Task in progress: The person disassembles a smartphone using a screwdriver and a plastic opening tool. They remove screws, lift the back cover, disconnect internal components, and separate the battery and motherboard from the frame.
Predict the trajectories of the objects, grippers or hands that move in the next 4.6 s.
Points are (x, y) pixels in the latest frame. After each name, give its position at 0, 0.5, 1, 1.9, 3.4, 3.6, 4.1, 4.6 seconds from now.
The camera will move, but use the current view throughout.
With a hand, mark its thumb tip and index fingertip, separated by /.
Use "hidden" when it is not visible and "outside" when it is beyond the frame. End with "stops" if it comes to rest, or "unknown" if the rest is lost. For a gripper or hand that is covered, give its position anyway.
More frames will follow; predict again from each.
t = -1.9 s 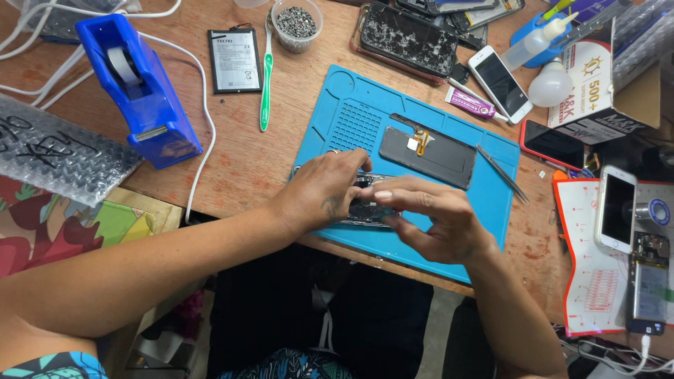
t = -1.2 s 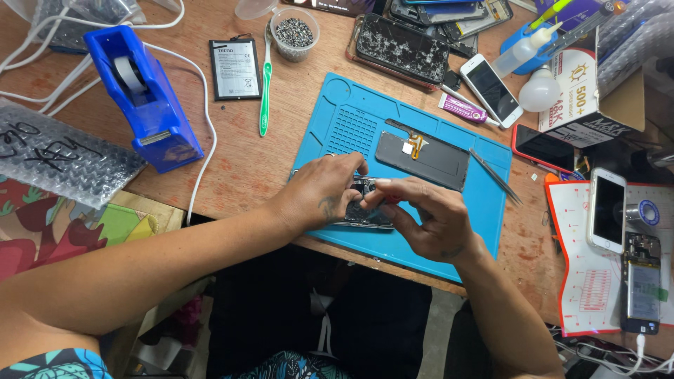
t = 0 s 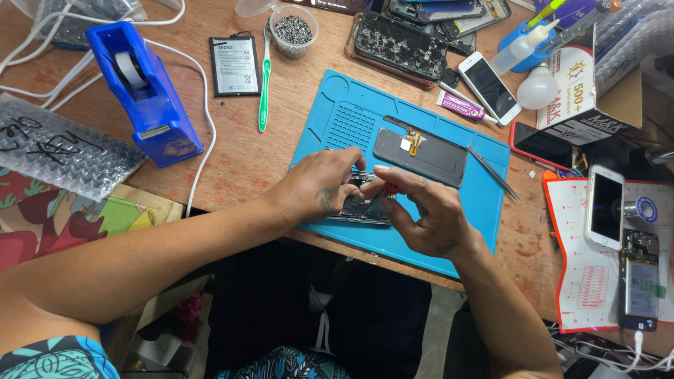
red-capped precision screwdriver: (383, 192) (411, 193) (418, 183) (403, 192) (517, 147) (522, 144) (535, 140) (532, 138)
opened smartphone with exposed internals: (343, 197) (360, 195) (366, 195) (353, 204) (391, 199) stops
left hand: (360, 193)/(357, 174) (381, 192)/(379, 172) (391, 191)/(388, 170) (368, 199)/(372, 172) (428, 120)/(423, 119) (431, 104)/(433, 102) (432, 100)/(438, 104) (424, 100)/(440, 101)
right hand: (383, 205)/(382, 172) (398, 208)/(399, 179) (410, 198)/(417, 155) (395, 205)/(404, 164) (515, 148)/(561, 117) (520, 146)/(567, 116) (530, 141)/(580, 112) (528, 140)/(576, 110)

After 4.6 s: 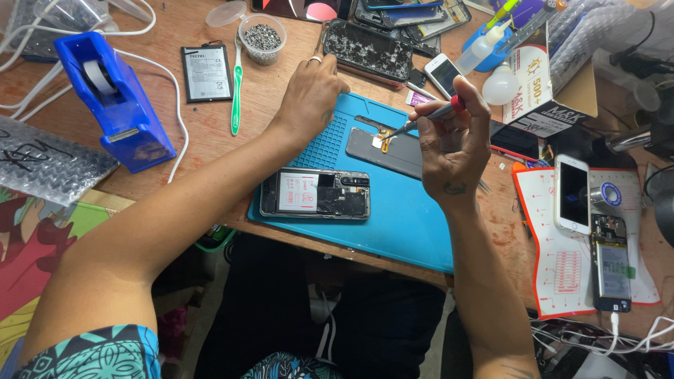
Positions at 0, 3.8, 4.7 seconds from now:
red-capped precision screwdriver: (423, 119) (580, 205) (434, 126)
opened smartphone with exposed internals: (315, 195) (315, 195) (343, 171)
left hand: (329, 90)/(347, 89) (345, 139)/(352, 134) (366, 199)/(369, 145)
right hand: (422, 122)/(459, 85) (566, 307)/(589, 273) (416, 128)/(437, 114)

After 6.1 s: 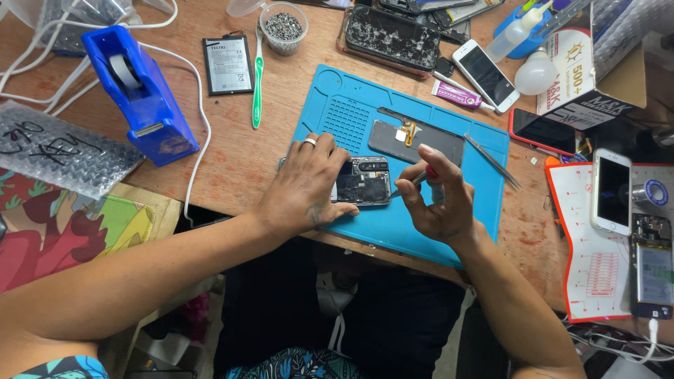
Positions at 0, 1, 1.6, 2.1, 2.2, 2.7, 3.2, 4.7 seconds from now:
red-capped precision screwdriver: (414, 182) (386, 180) (386, 181) (401, 178) (402, 177) (405, 182) (414, 182) (409, 177)
opened smartphone with exposed internals: (336, 181) (336, 175) (338, 179) (342, 179) (344, 179) (346, 178) stops
left hand: (357, 222)/(343, 162) (356, 211)/(339, 158) (357, 214)/(341, 162) (361, 214)/(346, 161) (364, 213)/(348, 161) (365, 213)/(351, 159) (367, 216)/(351, 160) (367, 208)/(355, 155)
right hand: (399, 183)/(422, 148) (367, 196)/(388, 162) (375, 192)/(376, 171) (390, 188)/(397, 162) (397, 186)/(406, 158) (397, 190)/(407, 168) (394, 195)/(408, 169) (397, 190)/(407, 164)

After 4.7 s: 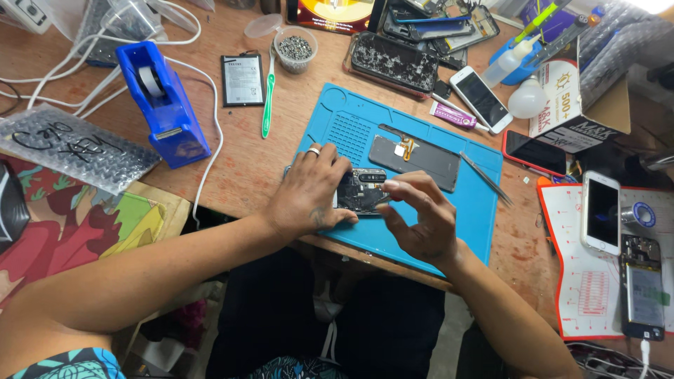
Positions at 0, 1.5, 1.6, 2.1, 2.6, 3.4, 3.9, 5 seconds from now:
red-capped precision screwdriver: (392, 196) (413, 172) (413, 172) (420, 165) (449, 144) (452, 141) (440, 146) (422, 144)
opened smartphone with exposed internals: (337, 191) (338, 185) (338, 185) (338, 185) (338, 185) (338, 185) (338, 185) (341, 174)
left hand: (354, 225)/(343, 173) (374, 199)/(369, 188) (373, 197)/(369, 188) (370, 190)/(364, 188) (361, 123)/(360, 123) (369, 91)/(382, 97) (358, 162)/(358, 155) (354, 155)/(353, 150)
right hand: (381, 208)/(389, 184) (405, 179)/(437, 142) (405, 178)/(437, 143) (416, 172)/(451, 135) (442, 149)/(483, 122) (444, 146)/(482, 116) (432, 152)/(472, 119) (416, 151)/(445, 117)

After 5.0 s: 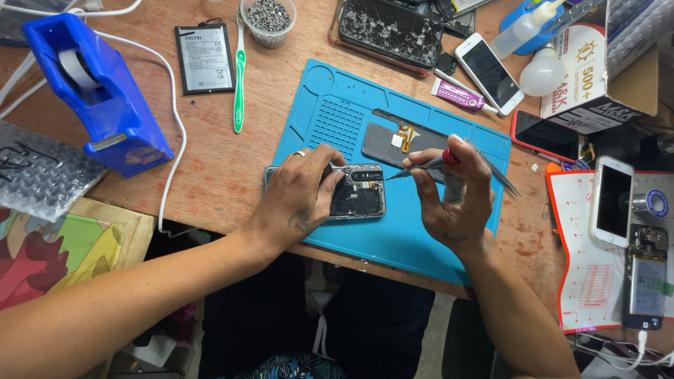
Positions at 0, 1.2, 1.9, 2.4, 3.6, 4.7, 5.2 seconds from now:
red-capped precision screwdriver: (421, 167) (414, 160) (414, 161) (412, 159) (418, 148) (482, 123) (463, 139)
left hand: (341, 176)/(339, 168) (363, 216)/(356, 163) (362, 216)/(356, 162) (362, 221)/(361, 163) (369, 190)/(361, 178) (375, 80)/(377, 90) (367, 138)/(362, 131)
right hand: (414, 173)/(450, 138) (398, 171)/(423, 137) (414, 166)/(432, 137) (399, 173)/(429, 134) (430, 143)/(460, 105) (488, 120)/(535, 91) (466, 128)/(506, 86)

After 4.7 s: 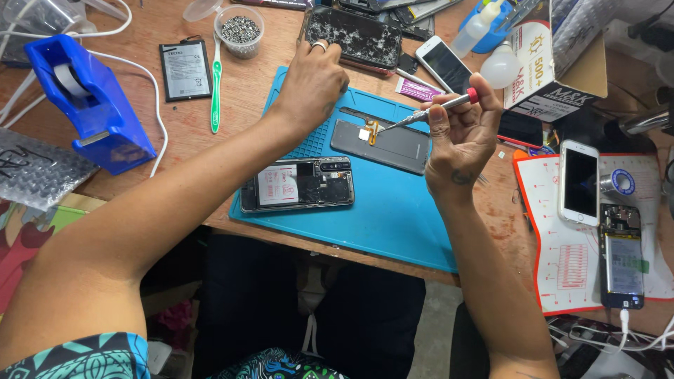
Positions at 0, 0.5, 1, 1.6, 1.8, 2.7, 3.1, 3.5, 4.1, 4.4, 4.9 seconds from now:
red-capped precision screwdriver: (430, 112) (415, 128) (372, 170) (363, 166) (365, 163) (371, 159) (372, 158) (373, 158) (374, 155) (374, 159) (377, 178)
opened smartphone with exposed internals: (297, 184) (297, 184) (300, 185) (299, 183) (300, 180) (295, 175) stops
left hand: (335, 82)/(339, 91) (324, 132)/(320, 126) (314, 174)/(312, 160) (322, 164)/(315, 152) (306, 172)/(294, 154) (303, 160)/(304, 150) (300, 162)/(303, 148) (307, 184)/(306, 163) (312, 206)/(312, 198) (316, 182)/(307, 150) (318, 180)/(314, 151)
right hand: (433, 108)/(475, 78) (416, 117)/(446, 75) (363, 176)/(353, 148) (354, 170)/(344, 156) (358, 168)/(345, 153) (359, 164)/(359, 138) (359, 165)/(362, 140) (361, 166)/(365, 143) (360, 165)/(365, 144) (365, 168)/(369, 149) (372, 156)/(370, 148)

